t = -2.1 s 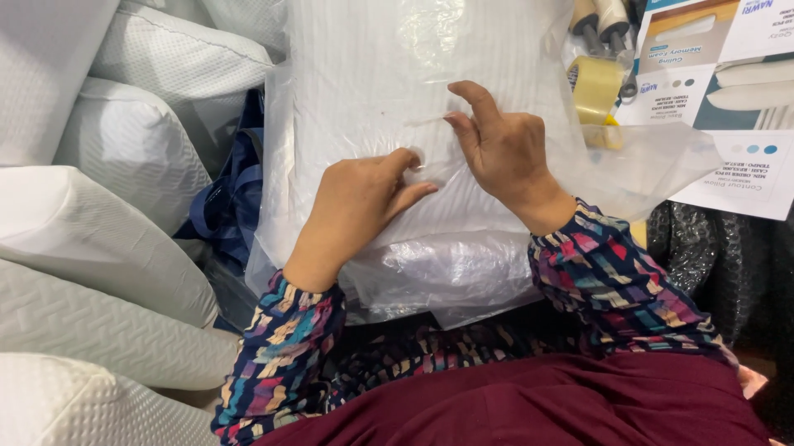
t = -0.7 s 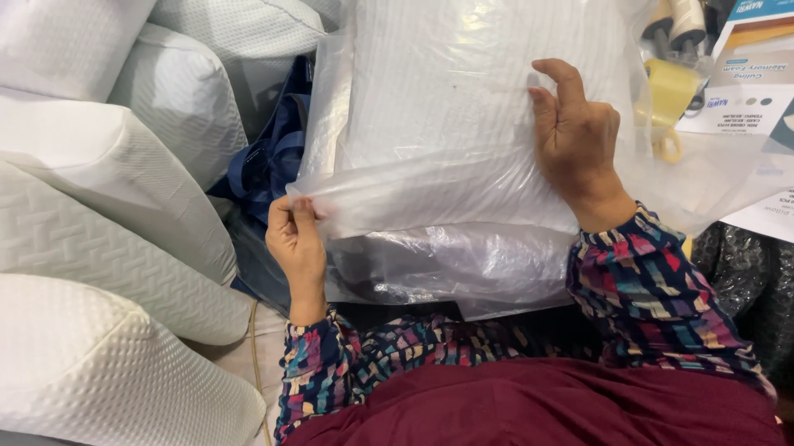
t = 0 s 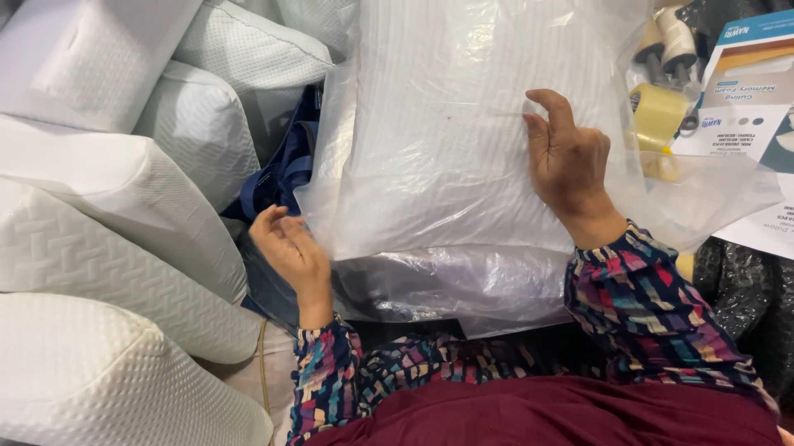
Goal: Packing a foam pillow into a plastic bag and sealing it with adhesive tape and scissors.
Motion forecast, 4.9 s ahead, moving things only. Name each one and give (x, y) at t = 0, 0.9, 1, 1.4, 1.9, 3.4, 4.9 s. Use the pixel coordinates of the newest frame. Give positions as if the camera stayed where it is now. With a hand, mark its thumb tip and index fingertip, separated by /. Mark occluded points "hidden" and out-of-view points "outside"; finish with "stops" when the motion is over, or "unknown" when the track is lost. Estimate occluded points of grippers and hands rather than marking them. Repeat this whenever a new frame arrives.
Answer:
small strip of clear tape: (519, 109) (525, 112) (528, 111) (554, 101) (568, 108) (524, 147) (523, 136)
left hand: (286, 222)/(281, 211) (522, 175)/(506, 150) (521, 171)/(507, 151) (520, 164)/(505, 150) (517, 161)/(502, 155) (515, 161)/(498, 157) (513, 162)/(492, 155)
right hand: (533, 114)/(534, 99) (550, 115)/(544, 99) (555, 113)/(547, 98) (575, 106)/(566, 106) (587, 113)/(598, 94) (545, 159)/(537, 146) (543, 143)/(542, 139)

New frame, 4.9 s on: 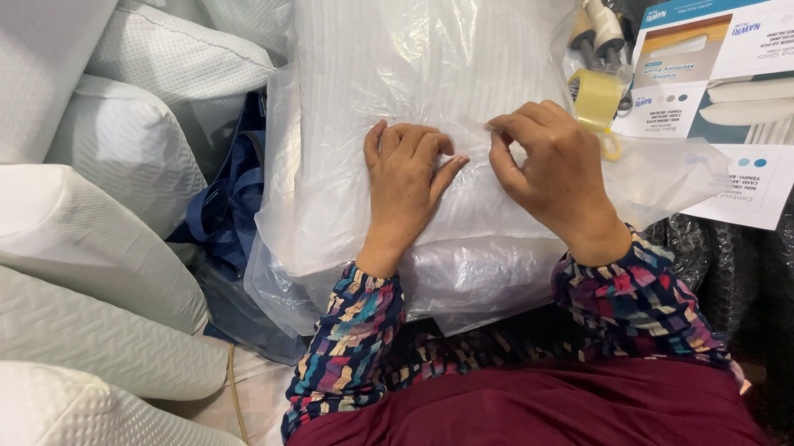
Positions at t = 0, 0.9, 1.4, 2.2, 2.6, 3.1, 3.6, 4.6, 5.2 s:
white foam pillow in clear plastic bag: (431, 109) (430, 113) (433, 111) (434, 108) (433, 105) (430, 107) (429, 109) (436, 101) (415, 72)
small strip of clear tape: (475, 129) (458, 147) (457, 144) (456, 143) (458, 142) hidden hidden hidden hidden
left hand: (468, 156)/(448, 150) (463, 157)/(442, 149) (465, 157)/(444, 151) (454, 151)/(438, 146) (449, 149)/(440, 144) (454, 151)/(439, 145) (457, 153)/(457, 123) (490, 159)/(484, 111) (596, 109)/(621, 69)
right hand: (496, 134)/(494, 131) (469, 155)/(471, 145) (470, 153)/(470, 140) (465, 157)/(469, 140) (454, 166)/(465, 140) (453, 193)/(458, 154) (455, 187)/(474, 130) (652, 143)/(676, 110) (634, 143)/(630, 126)

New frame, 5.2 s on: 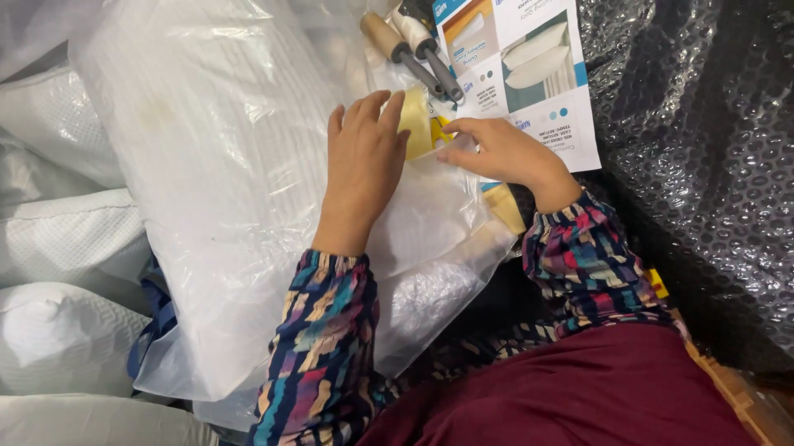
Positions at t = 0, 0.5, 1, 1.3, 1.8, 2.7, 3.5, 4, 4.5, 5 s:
left hand: (402, 134)/(399, 95) (389, 99)/(396, 68) (391, 93)/(401, 72) (396, 96)/(398, 70) (397, 96)/(397, 82) (377, 93)/(380, 85) (383, 96)/(389, 86) (396, 95)/(401, 91) (392, 96)/(396, 91) (402, 96)/(397, 90)
right hand: (440, 153)/(442, 132) (414, 94)/(420, 68) (417, 98)/(424, 80) (429, 86)/(423, 75) (424, 89)/(421, 89) (473, 67)/(472, 65) (429, 97)/(437, 91) (433, 98)/(443, 76) (431, 96)/(448, 69) (422, 99)/(419, 95)

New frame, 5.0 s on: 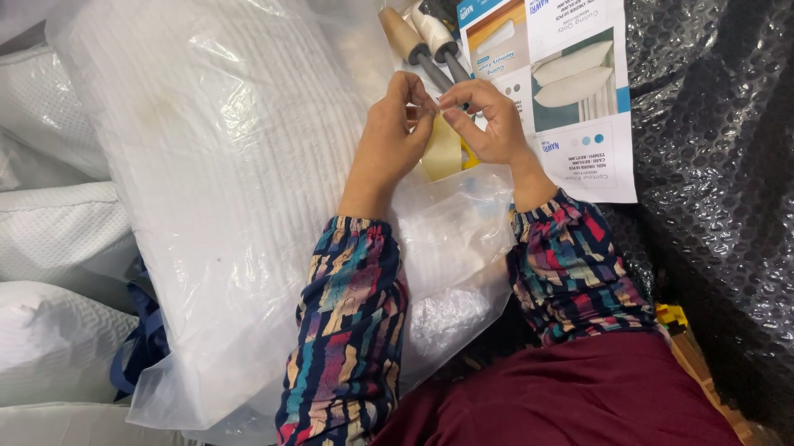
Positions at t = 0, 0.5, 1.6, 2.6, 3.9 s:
yellow-handled scissors: (469, 154) (469, 154) (469, 154) (469, 154) (473, 108)
left hand: (428, 110)/(423, 103) (451, 141)/(429, 94) (448, 114)/(434, 88) (443, 117)/(455, 123) (434, 109)/(436, 88)
right hand: (447, 111)/(444, 106) (450, 105)/(447, 107) (472, 89)/(470, 92) (466, 97)/(466, 92) (488, 125)/(480, 98)

